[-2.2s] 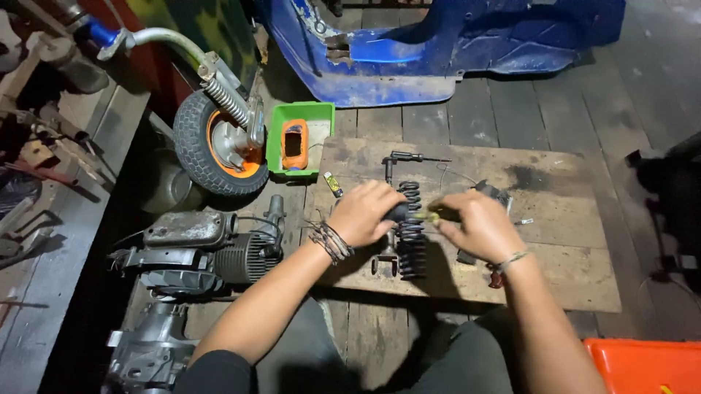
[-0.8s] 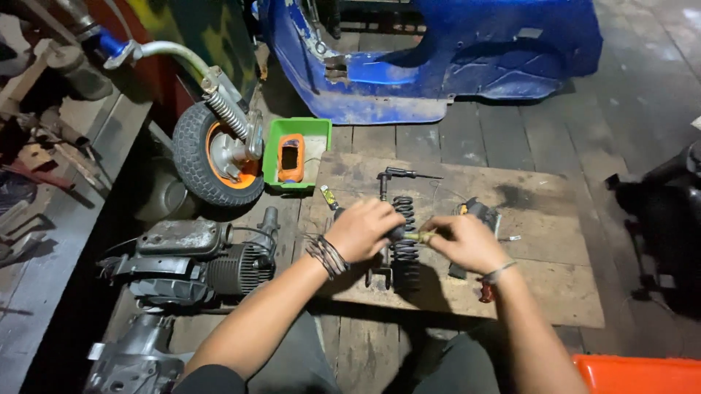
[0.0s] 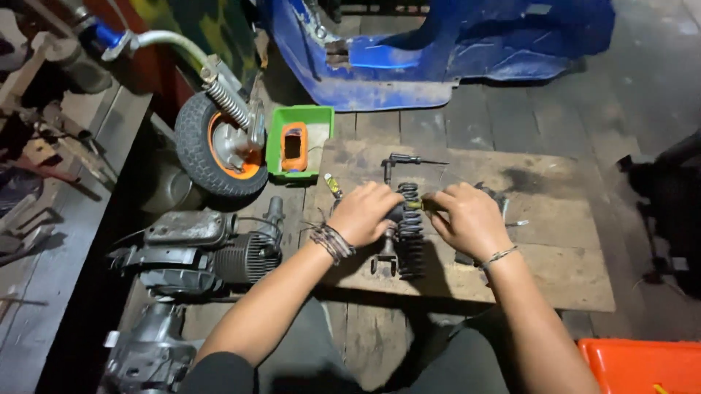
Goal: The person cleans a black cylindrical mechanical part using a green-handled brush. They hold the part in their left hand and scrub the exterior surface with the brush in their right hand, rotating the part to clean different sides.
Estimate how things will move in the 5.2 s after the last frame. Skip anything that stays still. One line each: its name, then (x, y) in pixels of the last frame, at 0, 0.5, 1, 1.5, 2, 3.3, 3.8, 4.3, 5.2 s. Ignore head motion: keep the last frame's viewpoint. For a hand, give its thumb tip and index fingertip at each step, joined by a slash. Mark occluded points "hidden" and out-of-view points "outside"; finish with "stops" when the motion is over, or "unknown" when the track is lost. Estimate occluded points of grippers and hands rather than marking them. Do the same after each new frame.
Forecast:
black cylindrical sleeve: (388, 211) (375, 204) (371, 201) (372, 201) (376, 203) (378, 205) (391, 214) (365, 191) (368, 192)
green-handled brush tool: (418, 205) (415, 198) (428, 195) (425, 199) (423, 207) (426, 201) (419, 205) (439, 187) (420, 189)
left hand: (389, 225)/(400, 200) (386, 217)/(393, 192) (385, 218)/(390, 191) (383, 216)/(389, 190) (381, 216)/(388, 192) (384, 221)/(392, 195) (398, 229)/(405, 202) (377, 199)/(378, 172) (379, 206)/(381, 179)
right hand: (434, 218)/(432, 206) (433, 209)/(430, 199) (445, 212)/(441, 196) (437, 209)/(436, 198) (437, 217)/(435, 204) (435, 216)/(438, 204) (426, 220)/(421, 206) (455, 200)/(453, 186) (434, 188)/(428, 194)

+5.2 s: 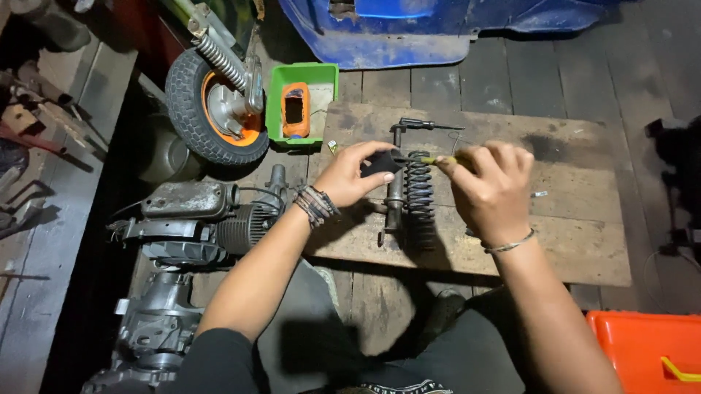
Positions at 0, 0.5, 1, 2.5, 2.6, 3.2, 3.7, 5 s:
black cylindrical sleeve: (378, 163) (379, 173) (375, 172) (398, 193) (397, 191) (401, 194) (403, 191) (398, 170)
green-handled brush tool: (437, 161) (434, 168) (435, 165) (432, 188) (429, 188) (434, 194) (442, 192) (445, 176)
left hand: (390, 178)/(393, 149) (390, 187)/(396, 161) (385, 185)/(388, 159) (401, 207)/(412, 183) (398, 203)/(411, 179) (404, 207)/(415, 182) (409, 204)/(422, 182) (405, 184)/(408, 155)
right hand: (452, 160)/(446, 167) (444, 166)/(445, 171) (446, 163)/(447, 168) (444, 203)/(439, 189) (447, 203)/(440, 186) (446, 205)/(441, 188) (449, 203)/(449, 186) (450, 186)/(457, 176)

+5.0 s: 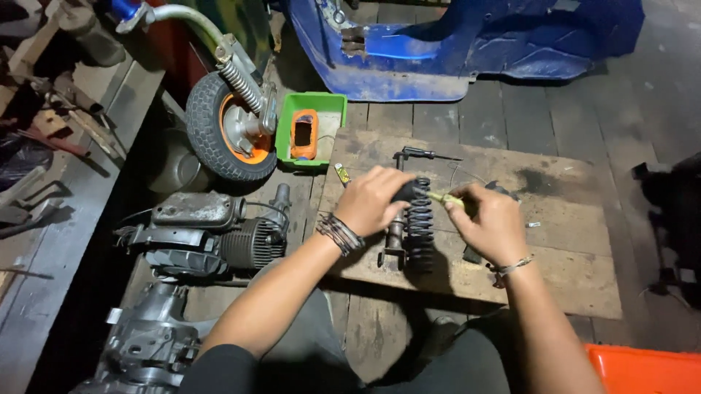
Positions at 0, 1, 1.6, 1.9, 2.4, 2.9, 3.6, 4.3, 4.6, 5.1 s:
black cylindrical sleeve: (401, 192) (395, 186) (399, 189) (403, 195) (383, 167) (386, 173) (395, 189) (384, 197) stops
green-handled brush tool: (445, 199) (445, 196) (437, 196) (438, 200) (461, 186) (449, 188) (450, 199) (438, 208) stops
left hand: (407, 205)/(412, 178) (400, 196)/(408, 171) (402, 199)/(409, 173) (405, 205)/(416, 180) (395, 178)/(376, 150) (401, 184)/(385, 156) (397, 198)/(407, 175) (413, 205)/(424, 192) (419, 198)/(429, 193) (418, 199)/(427, 193)
right hand: (449, 209)/(455, 200) (446, 206)/(458, 198) (439, 204)/(450, 201) (438, 209)/(446, 199) (467, 194)/(472, 184) (454, 196)/(460, 188) (451, 206)/(454, 198) (445, 209)/(449, 207) (450, 207)/(455, 206) (448, 211)/(450, 211)

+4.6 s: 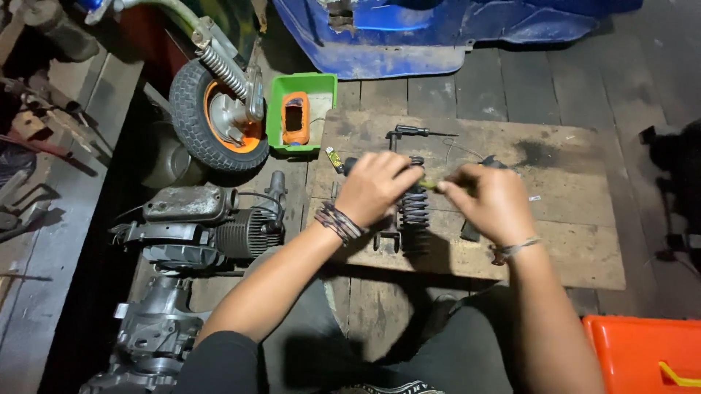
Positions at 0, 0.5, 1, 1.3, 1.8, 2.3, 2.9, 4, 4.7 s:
black cylindrical sleeve: (375, 173) (373, 174) (374, 177) (371, 178) (381, 159) (373, 160) (373, 170) (431, 157) (391, 166)
green-handled brush tool: (435, 186) (432, 190) (436, 192) (428, 191) (486, 168) (471, 160) (477, 159) (436, 166) (429, 170)
left hand: (411, 178)/(420, 172) (409, 180)/(418, 173) (406, 193)/(417, 179) (399, 193)/(411, 175) (374, 165)/(381, 143) (376, 170)/(375, 145) (386, 177)/(369, 162) (397, 156)/(378, 133) (404, 178)/(398, 150)
right hand: (442, 186)/(447, 185) (440, 191)/(442, 191) (438, 196)/(438, 192) (436, 194)/(436, 186) (489, 176)/(492, 162) (488, 167)/(490, 159) (489, 165)/(492, 156) (420, 168)/(442, 146) (426, 186)/(443, 184)

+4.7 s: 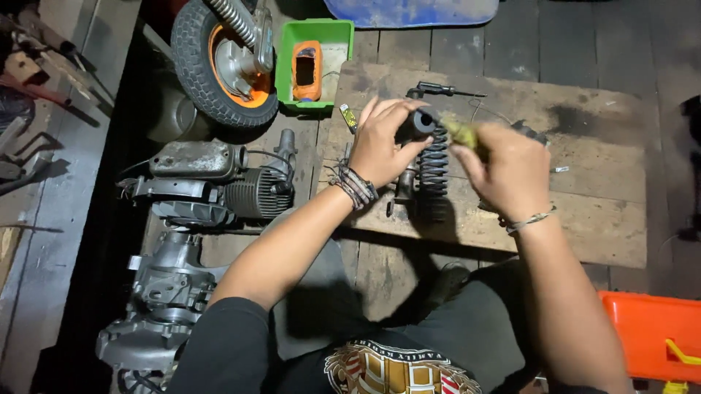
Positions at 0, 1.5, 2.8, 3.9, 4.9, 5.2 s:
black cylindrical sleeve: (415, 126) (401, 107) (370, 94) (361, 80) (383, 101) (391, 103)
green-handled brush tool: (458, 132) (549, 92) (433, 156) (442, 142) (439, 149) (443, 153)
left hand: (429, 141)/(425, 108) (416, 118)/(398, 74) (347, 66)/(341, 62) (347, 68)/(355, 78) (379, 83)/(382, 97) (388, 87)/(392, 101)
right hand: (453, 151)/(471, 149) (531, 125)/(564, 104) (449, 183)/(443, 163) (455, 163)/(454, 145) (441, 161)/(438, 145) (439, 161)/(437, 146)

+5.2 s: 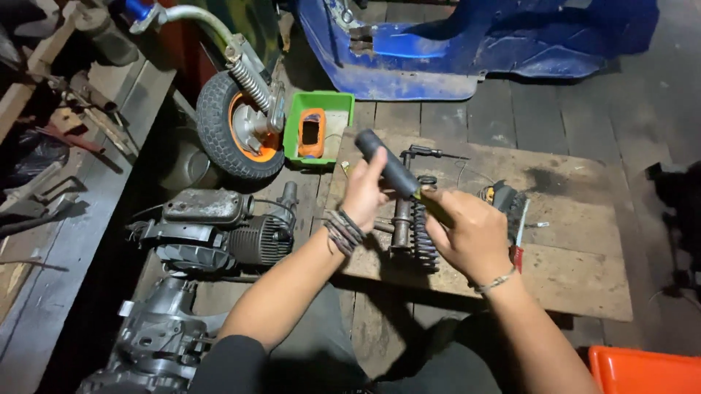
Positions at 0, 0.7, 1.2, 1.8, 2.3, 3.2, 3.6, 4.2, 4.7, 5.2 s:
black cylindrical sleeve: (387, 163) (372, 149) (381, 155) (379, 145) (396, 157) (372, 146) (388, 162) (381, 154) (367, 143) (388, 163)
green-handled brush tool: (432, 206) (425, 198) (425, 199) (430, 196) (435, 202) (431, 196) (430, 204) (429, 198) (425, 188) (427, 199)
left hand: (384, 151)/(388, 162) (374, 140)/(365, 138) (383, 150)/(384, 157) (381, 152)/(381, 149) (400, 164)/(398, 158) (388, 151)/(384, 149) (407, 162)/(397, 159) (400, 162)/(385, 155) (383, 146)/(370, 142) (405, 167)/(394, 163)

